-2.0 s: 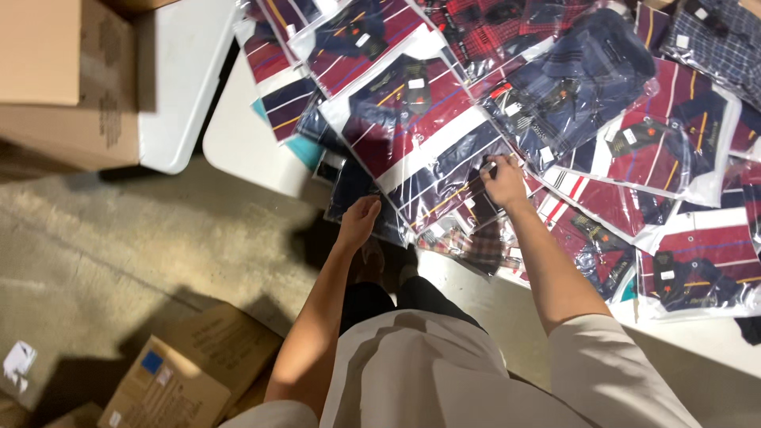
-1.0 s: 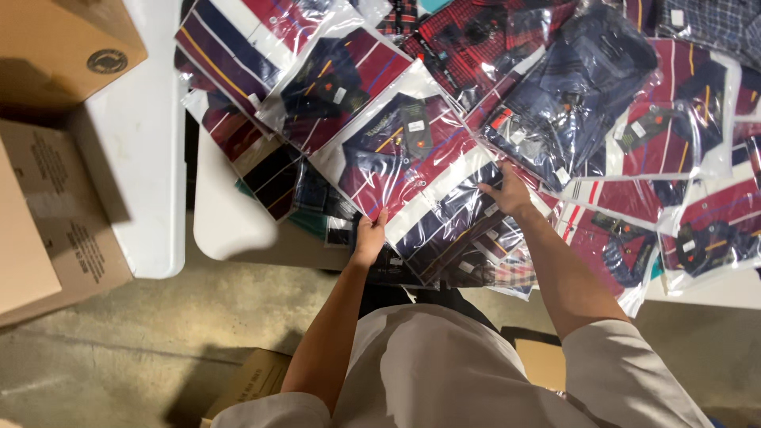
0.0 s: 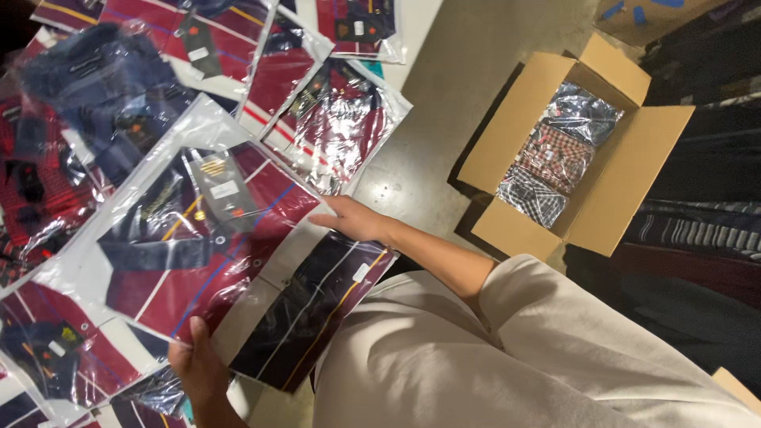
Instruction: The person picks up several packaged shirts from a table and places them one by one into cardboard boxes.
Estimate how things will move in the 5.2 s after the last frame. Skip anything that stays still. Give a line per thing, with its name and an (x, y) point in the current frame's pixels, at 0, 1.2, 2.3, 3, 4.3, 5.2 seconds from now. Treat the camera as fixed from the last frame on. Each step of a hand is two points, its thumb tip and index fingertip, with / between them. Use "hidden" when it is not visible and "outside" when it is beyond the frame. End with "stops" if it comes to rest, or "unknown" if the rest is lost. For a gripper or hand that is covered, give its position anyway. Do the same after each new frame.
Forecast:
bagged burgundy striped polo shirt: (226, 250) outside outside outside outside hidden
left hand: (193, 317)/(209, 320) outside outside outside outside (357, 350)/(353, 340)
right hand: (309, 218)/(299, 208) (281, 393)/(284, 388) outside outside outside (345, 232)/(338, 234)

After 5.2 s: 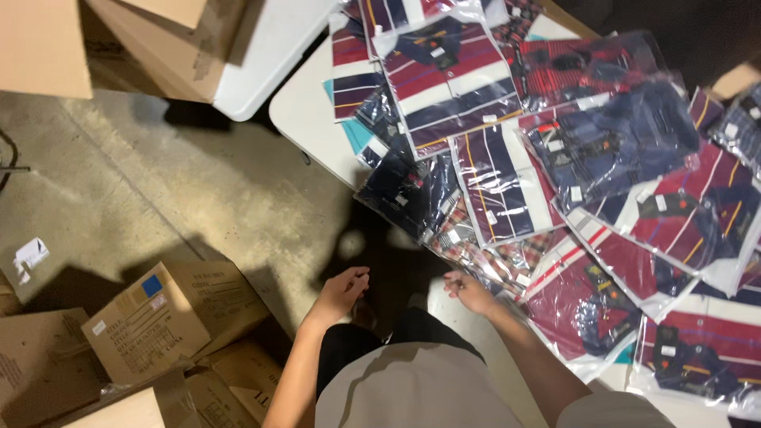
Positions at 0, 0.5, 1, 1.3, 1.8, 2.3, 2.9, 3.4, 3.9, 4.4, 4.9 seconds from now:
bagged teal polo shirt: (360, 138) (360, 138) (365, 143) (369, 153) (336, 98) (250, 100) (320, 98) (147, 63) (23, 77) outside outside
left hand: (365, 276)/(367, 272) (354, 179)/(357, 183) (360, 136)/(357, 143) (371, 141)/(359, 152) (348, 104)/(344, 122) (271, 150)/(234, 140) (207, 156)/(196, 144) (93, 116)/(109, 126) (0, 124)/outside outside outside
right hand: (448, 283)/(444, 276) (449, 247)/(448, 244) (413, 181)/(413, 187) (418, 183)/(417, 191) (416, 176)/(415, 185) (390, 112)/(354, 124) (347, 100)/(351, 74) (204, 63)/(223, 80) (64, 56)/(65, 50) (2, 21)/(19, 37) (35, 13)/(50, 37)

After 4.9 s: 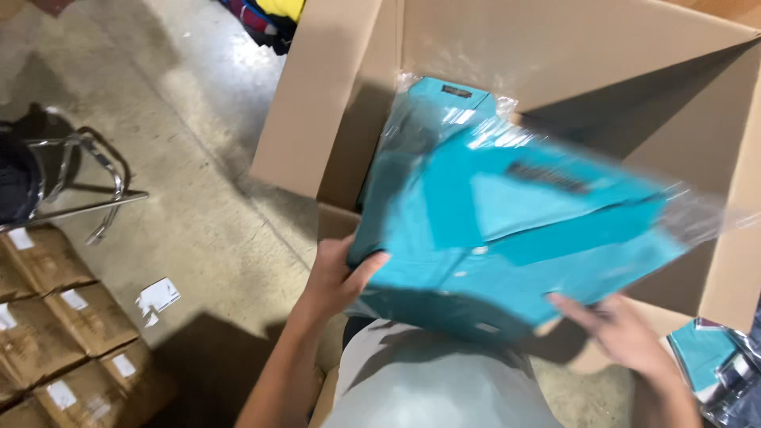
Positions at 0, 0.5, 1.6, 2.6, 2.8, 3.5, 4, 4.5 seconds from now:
bagged teal polo shirt: (499, 232) (484, 164) (435, 158) (452, 146) (452, 146) (452, 146) (452, 146) hidden
left hand: (384, 257)/(371, 265) (435, 115)/(407, 112) (404, 169)/(394, 154) (506, 305)/(511, 252) (501, 286)/(502, 254) outside (746, 347)/(715, 326) outside/(739, 269)
right hand: (556, 299)/(544, 314) (548, 138)/(541, 133) (480, 166)/(486, 174) (640, 328)/(664, 317) (622, 371)/(649, 367) outside outside outside

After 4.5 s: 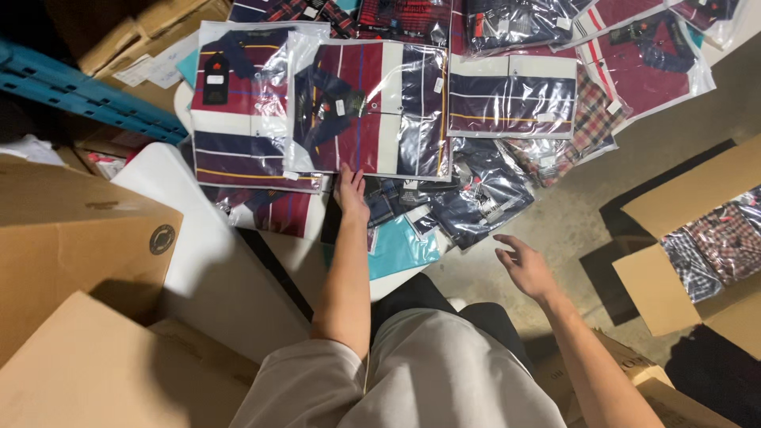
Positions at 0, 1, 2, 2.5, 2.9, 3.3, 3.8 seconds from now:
bagged burgundy striped polo shirt: (371, 109) (501, 123) outside outside outside outside outside
left hand: (344, 163)/(343, 167) (406, 163)/(402, 131) outside outside outside outside outside
right hand: (497, 250)/(496, 238) (603, 186)/(596, 156) outside outside outside outside outside

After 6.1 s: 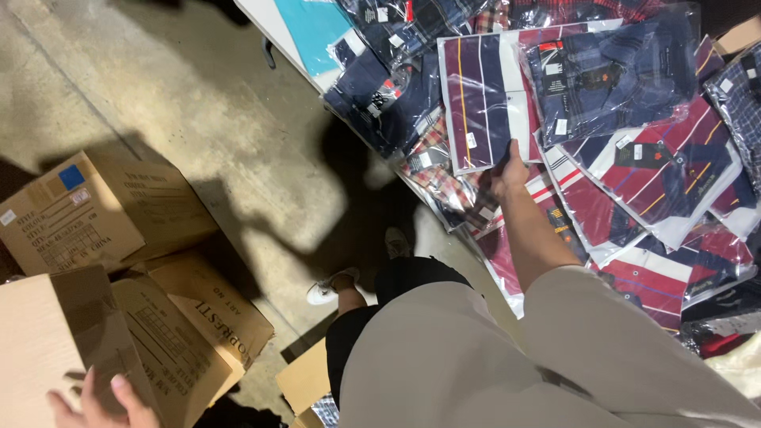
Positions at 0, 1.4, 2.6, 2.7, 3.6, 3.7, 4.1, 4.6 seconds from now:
bagged burgundy striped polo shirt: (490, 101) (450, 178) outside outside outside outside outside outside
left hand: (118, 378)/(94, 369) (309, 177)/(359, 174) outside outside outside outside outside outside
right hand: (511, 131)/(511, 154) (513, 209)/(502, 200) (99, 304)/(119, 288) (65, 335)/(89, 318) outside outside (41, 405)/(46, 376) (26, 406)/(34, 374)

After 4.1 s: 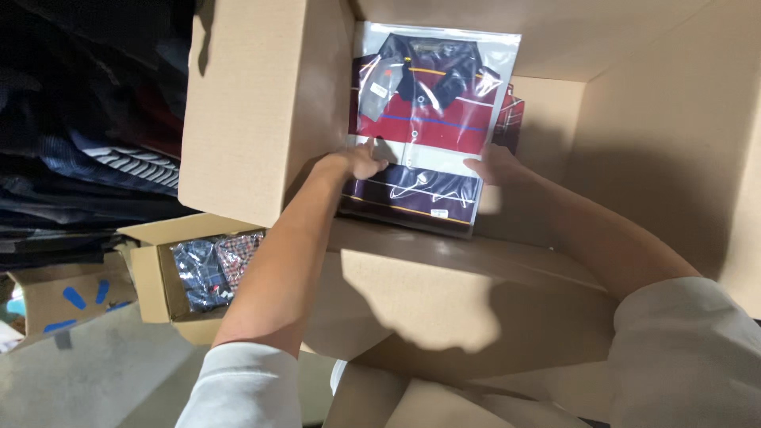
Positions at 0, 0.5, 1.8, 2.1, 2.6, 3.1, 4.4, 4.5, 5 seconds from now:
left hand: (385, 162)/(369, 142) (394, 154)/(389, 143) outside outside outside outside outside outside outside
right hand: (458, 163)/(479, 160) (467, 160)/(488, 162) (282, 372)/(294, 368) outside/(272, 426) outside outside outside outside outside

